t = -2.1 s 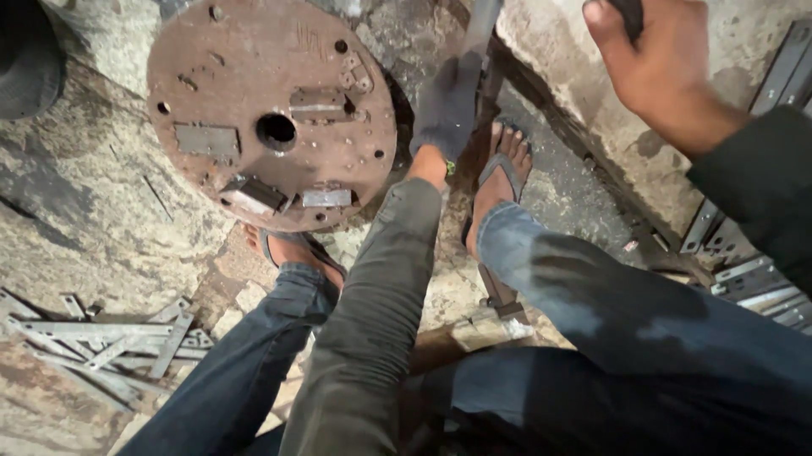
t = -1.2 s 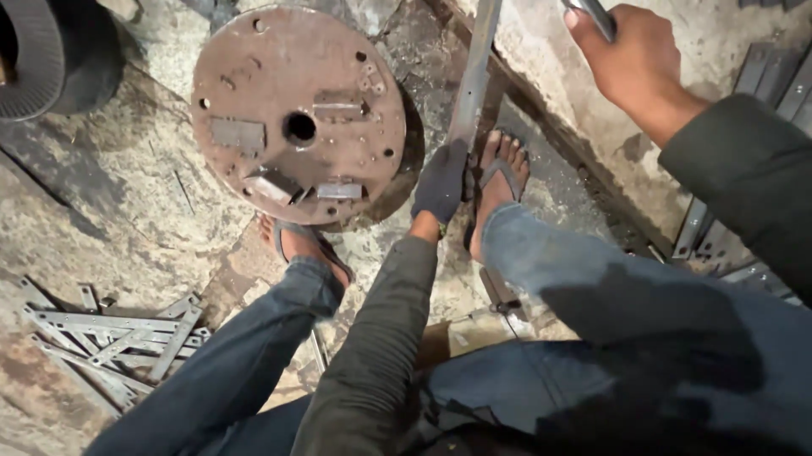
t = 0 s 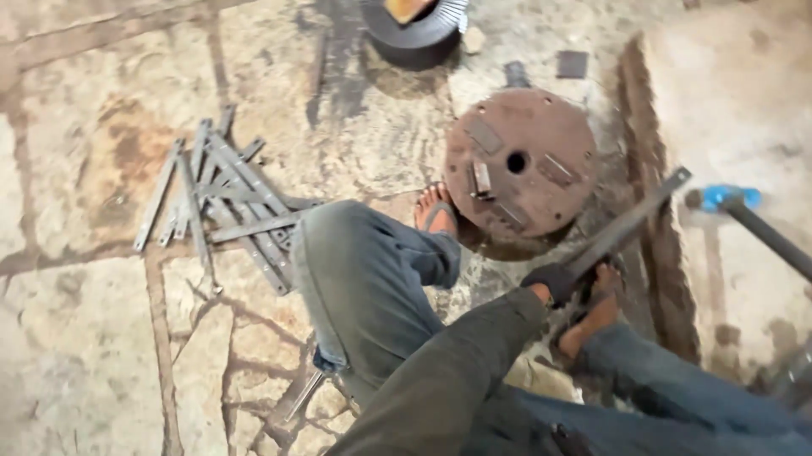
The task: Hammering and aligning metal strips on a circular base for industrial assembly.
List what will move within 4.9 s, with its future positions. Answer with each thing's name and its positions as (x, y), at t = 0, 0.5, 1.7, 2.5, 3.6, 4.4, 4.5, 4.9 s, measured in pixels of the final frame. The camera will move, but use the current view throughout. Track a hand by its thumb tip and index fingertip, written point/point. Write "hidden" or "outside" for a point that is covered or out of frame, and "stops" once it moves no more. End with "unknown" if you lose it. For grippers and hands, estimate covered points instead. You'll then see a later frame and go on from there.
hammer with blue head: (764, 232) (747, 236) (781, 236) (781, 197) (722, 256) (722, 201) (718, 204) (711, 214)
grey metal strip with holes: (615, 234) (611, 219) (616, 214) (619, 198) (653, 198) (665, 192) (670, 198) (656, 198)
left hand: (573, 293)/(564, 293) (566, 256)/(552, 255) (548, 259)/(534, 254) (575, 249)/(563, 238) (593, 239)/(576, 237) (653, 261)/(630, 266) (680, 281)/(656, 282) (664, 281)/(646, 275)

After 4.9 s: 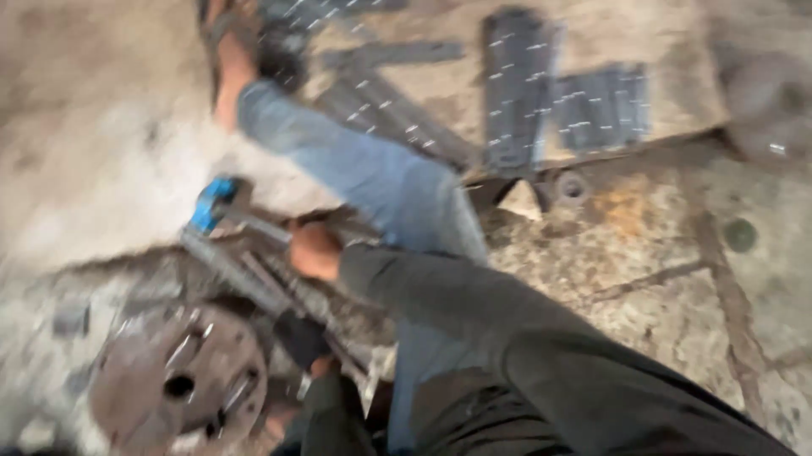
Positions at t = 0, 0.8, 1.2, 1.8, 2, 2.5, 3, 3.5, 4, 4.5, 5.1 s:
hammer with blue head: (258, 223) (294, 213) (261, 238) (272, 230) (279, 237) (273, 237) (302, 204) (309, 220) stops
grey metal strip with holes: (239, 276) (260, 226) (259, 243) (265, 239) (270, 248) (259, 234) (260, 233) (270, 246) (275, 275) (270, 285) (291, 285)
left hand: (321, 257)/(323, 261) (273, 258)/(274, 265) (268, 263)/(278, 274) (295, 284)/(301, 296) (297, 292)/(304, 299) (271, 251)/(288, 265) (281, 263)/(300, 273) (328, 294)/(334, 295) (314, 322)/(302, 331) (319, 314)/(318, 319) (287, 291)/(278, 274)
right hand: (302, 256)/(301, 244) (311, 237)/(327, 255) (281, 257)/(302, 273) (284, 242)/(304, 266) (290, 247)/(308, 268) (293, 254)/(314, 275) (312, 233)/(326, 230) (294, 265)/(299, 235) (303, 302)/(303, 292) (302, 308)/(297, 297) (307, 303)/(305, 290)

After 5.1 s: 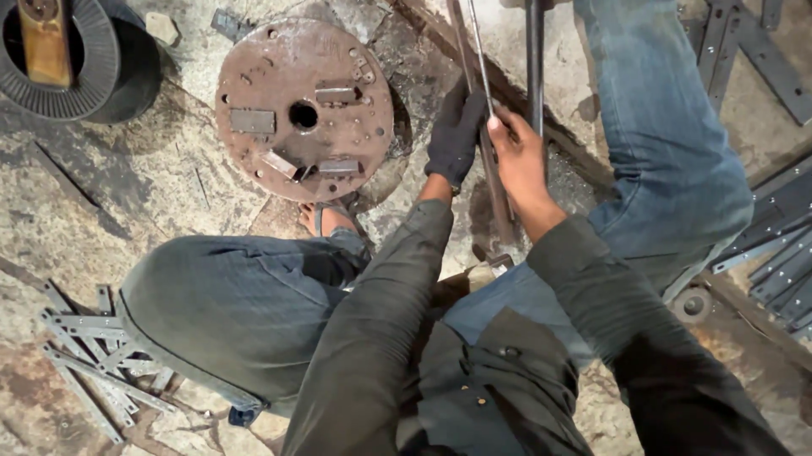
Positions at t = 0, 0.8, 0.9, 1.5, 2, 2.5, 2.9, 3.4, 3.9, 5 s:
grey metal strip with holes: (488, 95) (482, 108) (482, 109) (493, 100) (495, 92) (487, 93) (493, 97) (485, 100) (491, 98) (476, 84)
long rusty metal bar: (482, 127) (480, 141) (480, 142) (484, 136) (479, 131) (484, 131) (479, 136) (477, 138) (482, 137) (426, 122)
left hand: (476, 98)/(469, 79) (469, 93)/(468, 76) (470, 94)/(469, 75) (472, 86)/(467, 70) (463, 86)/(462, 73) (477, 91)/(472, 74) (479, 91)/(474, 71) (476, 93)/(471, 73) (480, 89)/(476, 72) (442, 117)/(453, 131)
right hand: (491, 123)/(490, 112) (487, 125)/(487, 116) (489, 126)/(488, 115) (497, 122)/(499, 106) (487, 113)/(498, 93) (486, 114)/(491, 99) (494, 114)/(494, 119) (489, 117)/(489, 102) (494, 115)/(491, 102) (469, 92)/(484, 85)

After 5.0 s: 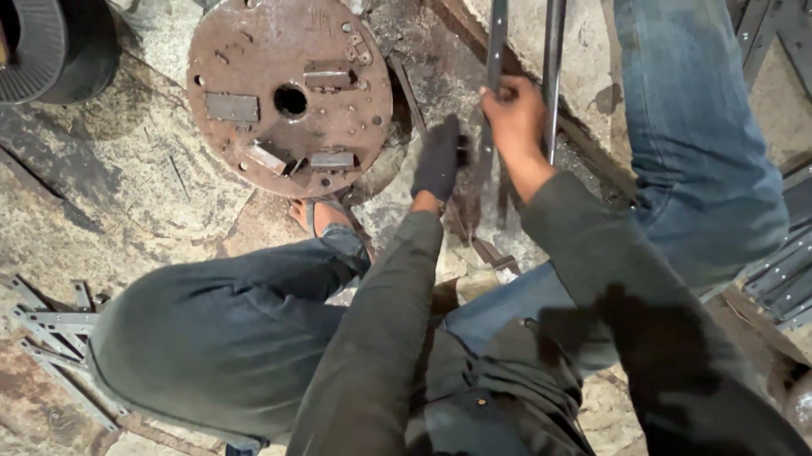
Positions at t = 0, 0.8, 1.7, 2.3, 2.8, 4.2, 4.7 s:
hammer with blue head: (554, 51) (552, 12) outside (512, 21) (514, 22) (513, 11) (510, 15)
grey metal strip with holes: (492, 82) outside outside (469, 30) (469, 43) outside (476, 36)
left hand: (451, 120)/(461, 132) outside/(468, 25) outside/(468, 0) (450, 102)/(451, 92) (445, 128)/(447, 154) (477, 27)/(476, 26) (462, 106)/(461, 131)
right hand: (483, 92)/(500, 84) (537, 52)/(556, 48) (509, 36)/(508, 59) (503, 49)/(512, 70) (505, 57)/(509, 73) (505, 40)/(504, 71) (507, 33)/(504, 55)

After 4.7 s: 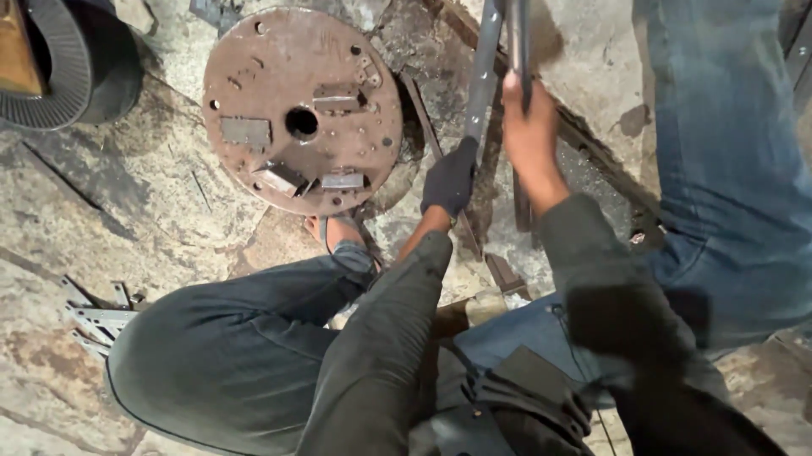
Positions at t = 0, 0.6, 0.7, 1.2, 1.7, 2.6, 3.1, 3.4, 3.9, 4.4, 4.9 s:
hammer with blue head: (519, 51) (576, 94) (565, 113) stops
grey metal strip with holes: (483, 70) (502, 112) (503, 122) (510, 111) (601, 98) (515, 126) (536, 112) (527, 127) (528, 134) (533, 136) (549, 128)
long rusty metal bar: (438, 155) (438, 155) (438, 155) (438, 155) (451, 164) (483, 175) (518, 185) (517, 185) (518, 193) (519, 198) (531, 181)
left hand: (470, 142)/(470, 162) (506, 216)/(498, 229) (520, 216)/(500, 240) (520, 240)/(522, 231) (465, 160)/(445, 163) (478, 131)/(467, 110) (525, 126)/(510, 82) (518, 120)/(508, 81) (514, 119)/(508, 81) (524, 120)/(517, 86) (536, 125)/(529, 98)
right hand: (512, 79)/(511, 94) (561, 86)/(588, 70) (523, 101)/(549, 82) (490, 148)/(500, 121) (559, 136)/(606, 89) (513, 149)/(511, 128) (544, 138)/(527, 134) (531, 148)/(530, 123) (531, 149)/(525, 132) (535, 151)/(529, 137) (542, 160)/(542, 140)

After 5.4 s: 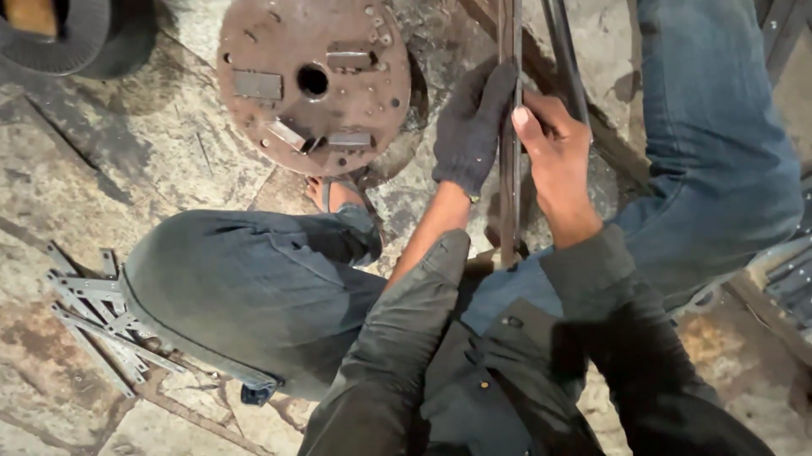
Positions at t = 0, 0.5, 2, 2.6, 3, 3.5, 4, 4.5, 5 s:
long rusty metal bar: (507, 124) (506, 126) (501, 137) (501, 137) (499, 139) stops
left hand: (507, 77)/(499, 64) (505, 75)/(499, 62) (501, 78)/(497, 60) (497, 79)/(496, 65) (495, 77)/(493, 63) (484, 74)/(480, 60) (486, 74)/(487, 63) stops
right hand: (519, 115)/(518, 102) (516, 113)/(515, 97) (521, 104)/(515, 102) (520, 106)/(513, 105) (522, 107)/(513, 99) (547, 98)/(541, 69) (507, 108)/(514, 77) stops

